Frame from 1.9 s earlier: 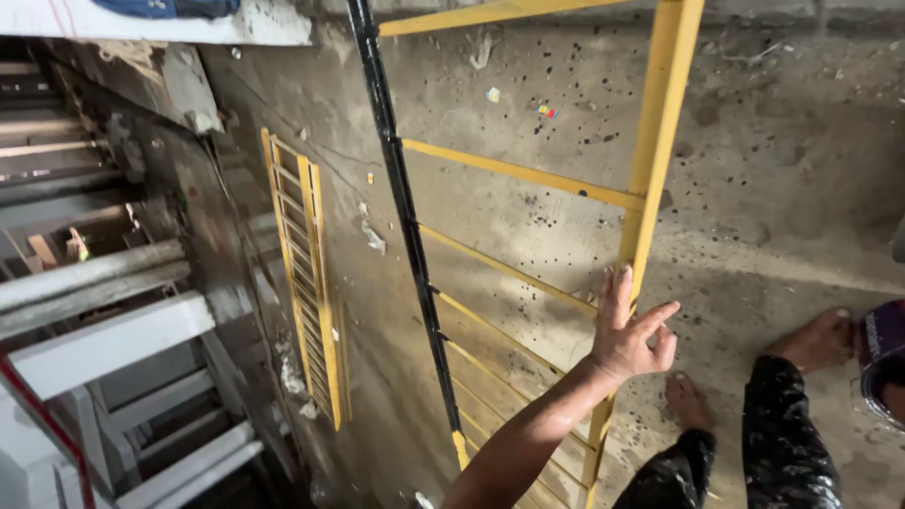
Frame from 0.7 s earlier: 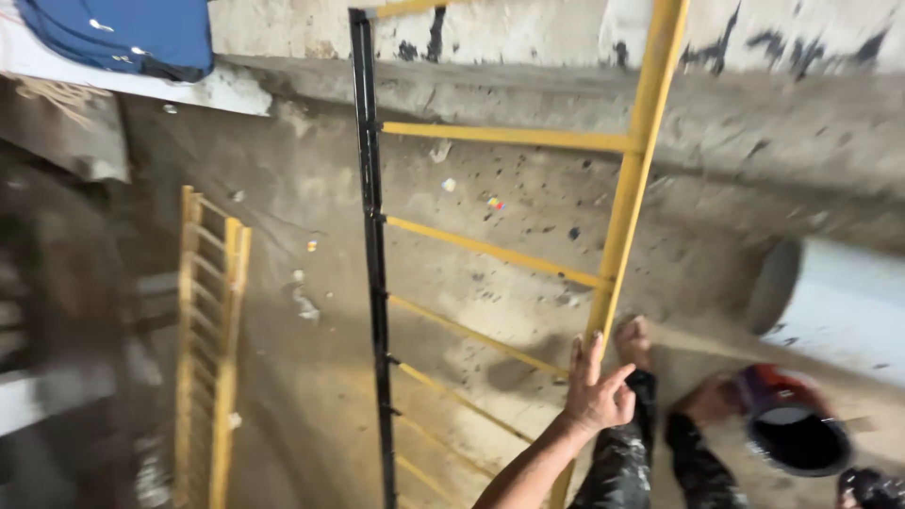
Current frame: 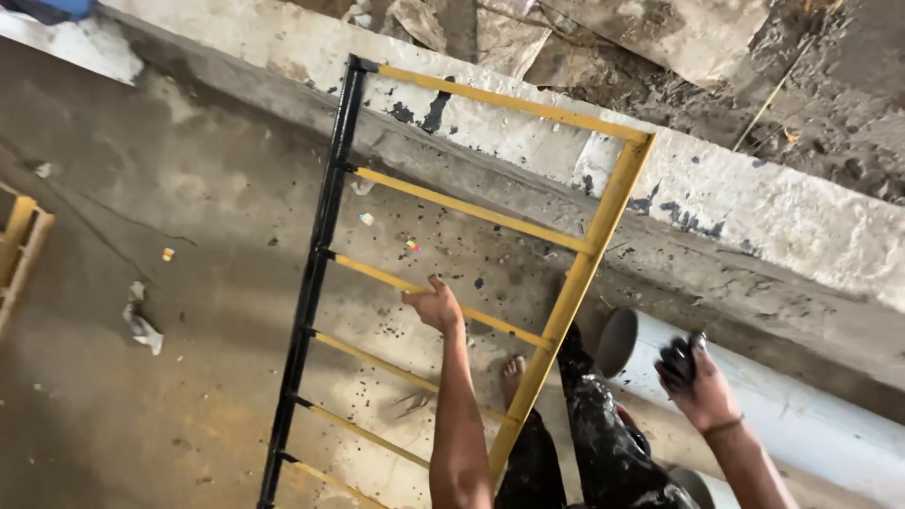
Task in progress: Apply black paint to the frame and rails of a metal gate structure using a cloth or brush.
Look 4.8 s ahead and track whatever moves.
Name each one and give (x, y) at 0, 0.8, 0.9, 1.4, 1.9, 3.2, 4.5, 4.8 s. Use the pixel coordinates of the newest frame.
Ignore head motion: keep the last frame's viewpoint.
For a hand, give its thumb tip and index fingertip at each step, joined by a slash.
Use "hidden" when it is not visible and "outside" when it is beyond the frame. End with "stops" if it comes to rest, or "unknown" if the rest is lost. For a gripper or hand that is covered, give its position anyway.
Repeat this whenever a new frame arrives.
yellow and black metal gate frame: (410, 378) (405, 351) (406, 351) (407, 352) (403, 346) stops
black paint-soaked cloth: (679, 363) (616, 234) (603, 256) (603, 249) (604, 229) (646, 176) (664, 146) (619, 205)
left hand: (434, 279)/(407, 294) (439, 286)/(440, 300) (439, 285)/(440, 300) (440, 289)/(440, 302) (438, 277)/(441, 288) (440, 279)/(439, 289) stops
right hand: (700, 348)/(679, 347) (630, 250)/(608, 238) (619, 265)/(606, 256) (619, 255)/(604, 250) (619, 228)/(603, 223) (658, 186)/(641, 183) (661, 162)/(648, 153) (639, 217)/(615, 212)

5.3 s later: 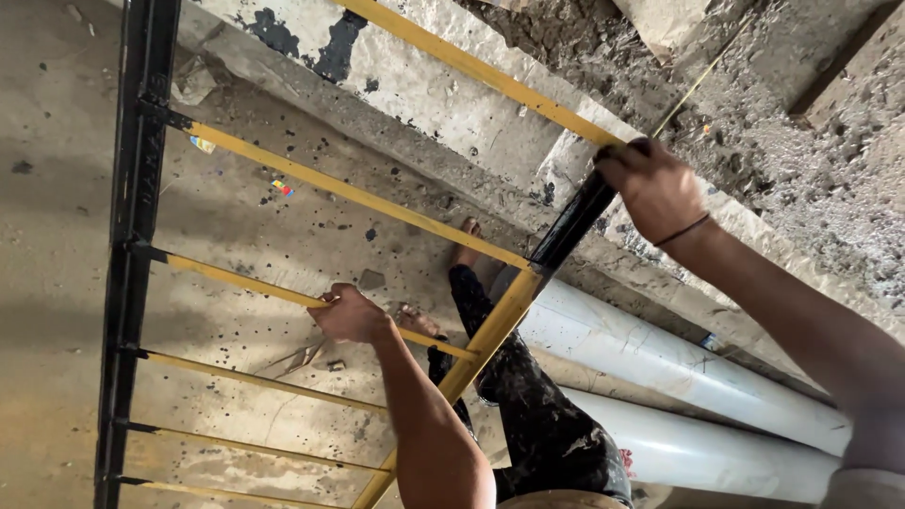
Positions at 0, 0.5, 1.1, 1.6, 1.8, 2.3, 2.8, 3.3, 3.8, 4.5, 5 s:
yellow and black metal gate frame: (288, 387) (296, 385) (293, 382) (289, 379) (288, 377) (290, 374) (284, 377) (275, 372) (272, 369) stops
black paint-soaked cloth: (622, 153) (617, 152) (620, 138) (631, 139) (694, 110) (643, 126) (451, 23) (526, 84) outside outside (551, 79)
left hand: (334, 291)/(330, 302) (332, 290)/(336, 303) (333, 284)/(334, 296) (332, 284)/(331, 296) (335, 283)/(331, 293) (335, 274)/(330, 287) (330, 273)/(326, 282) (325, 268)/(325, 281) (323, 264)/(322, 274) stops
right hand: (624, 179)/(598, 167) (610, 173)/(588, 155) (632, 158)/(607, 149) (646, 159)/(629, 152) (680, 121)/(665, 121) (635, 145)/(634, 126) (456, 44)/(425, 29) (517, 97)/(506, 88) outside (373, 14)/outside (548, 101)/(530, 86)

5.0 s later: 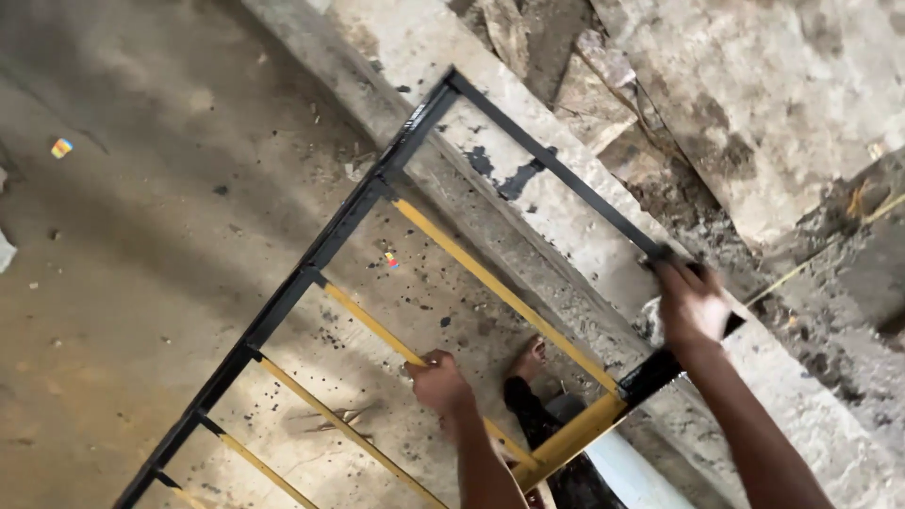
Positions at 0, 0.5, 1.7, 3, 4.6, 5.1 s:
yellow and black metal gate frame: (359, 438) (366, 445) (363, 432) (347, 426) (408, 496) (408, 496)
black paint-soaked cloth: (673, 263) (733, 309) (592, 194) (692, 318) (706, 373) (713, 371)
right hand: (667, 278)/(654, 264) (722, 321)/(717, 306) (586, 202)/(572, 195) (677, 335)/(660, 333) (733, 362)/(716, 351) (724, 373)/(718, 347)

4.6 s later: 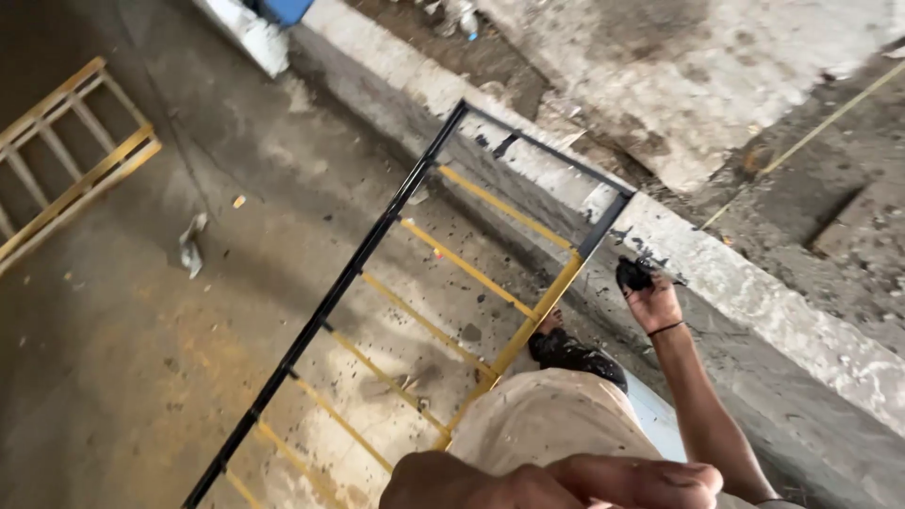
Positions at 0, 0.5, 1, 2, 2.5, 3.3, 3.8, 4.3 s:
yellow and black metal gate frame: (424, 324) (424, 324) (424, 324) (441, 329) (439, 319) (441, 318) stops
black paint-soaked cloth: (633, 276) (642, 279) (632, 274) (634, 265) (621, 267) (598, 244) (473, 161) (488, 170)
right hand: (650, 266)/(638, 259) (648, 279)/(645, 263) (650, 270)/(638, 260) (634, 272)/(627, 260) (621, 272)/(622, 269) (593, 245)/(597, 241) (480, 170)/(480, 162) (494, 177)/(491, 169)

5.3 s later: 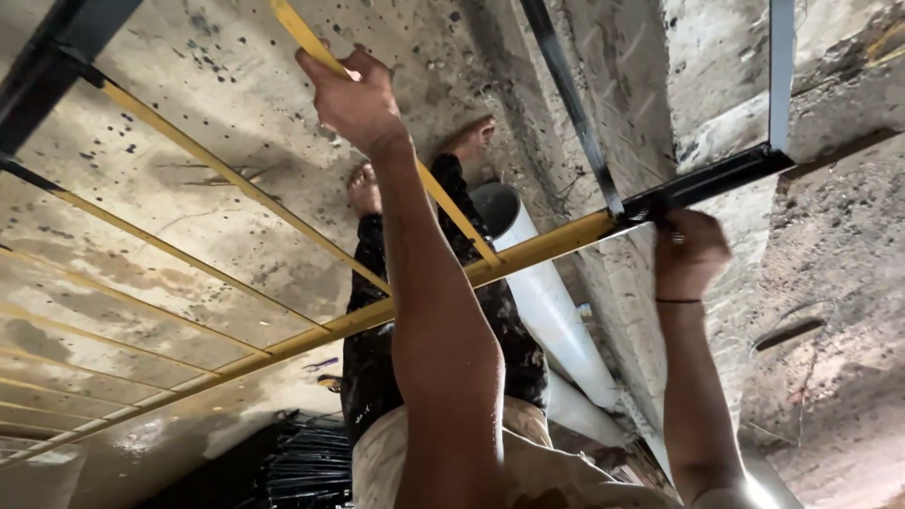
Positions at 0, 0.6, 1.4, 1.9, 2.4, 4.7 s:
yellow and black metal gate frame: (262, 198) (266, 195) (263, 190) (252, 177) (242, 191) (275, 191)
black paint-soaked cloth: (670, 221) (671, 194) (634, 208) (608, 177) outside (609, 219)
left hand: (350, 53)/(310, 49) (342, 52)/(312, 42) (339, 52)/(311, 42) (340, 36)/(295, 25) (314, 36)/(290, 32) (346, 57)/(328, 51)
right hand: (661, 218)/(669, 214) (663, 195)/(656, 192) (624, 210)/(621, 206) (606, 180)/(613, 173) outside (596, 239)/(588, 232)

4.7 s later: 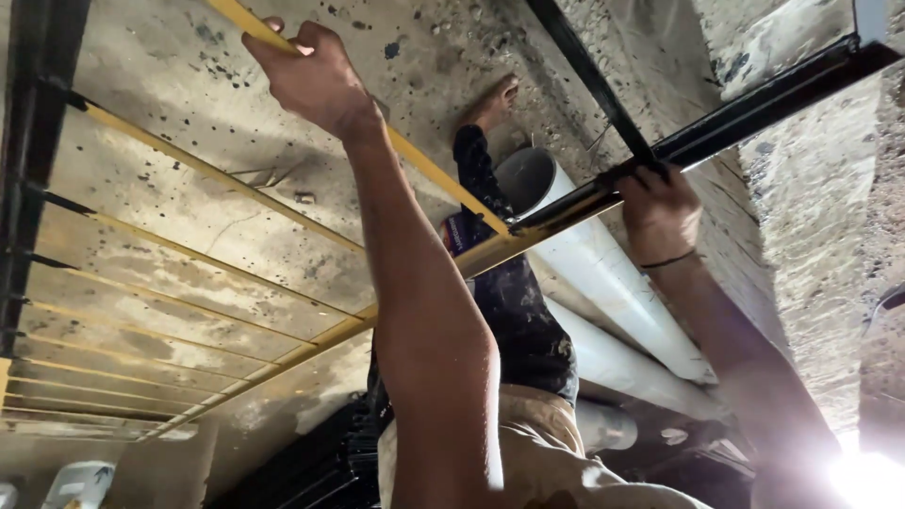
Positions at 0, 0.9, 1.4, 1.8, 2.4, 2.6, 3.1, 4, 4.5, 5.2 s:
yellow and black metal gate frame: (254, 192) (264, 197) (270, 199) (270, 206) (264, 203) (255, 200) (254, 201) (268, 196) stops
black paint-soaked cloth: (636, 173) (534, 220) (543, 221) (614, 183) (511, 228) (556, 209) (509, 234) (534, 217) (679, 132) (522, 189)
left hand: (303, 35)/(280, 31) (299, 43)/(281, 38) (293, 42)/(272, 36) (279, 38)/(259, 37) (286, 34)/(266, 32) (285, 35)/(268, 32) (293, 27)/(263, 24) (295, 32)/(278, 26) (297, 31)/(280, 25) (277, 20)/(256, 15)
right hand: (622, 198)/(613, 191) (563, 225)/(558, 210) (549, 207)/(528, 190) (608, 179)/(598, 180) (516, 248)/(509, 232) (558, 218)/(542, 207) (514, 236)/(502, 225) (552, 217)/(539, 204) (686, 130)/(667, 129) (524, 200)/(522, 182)

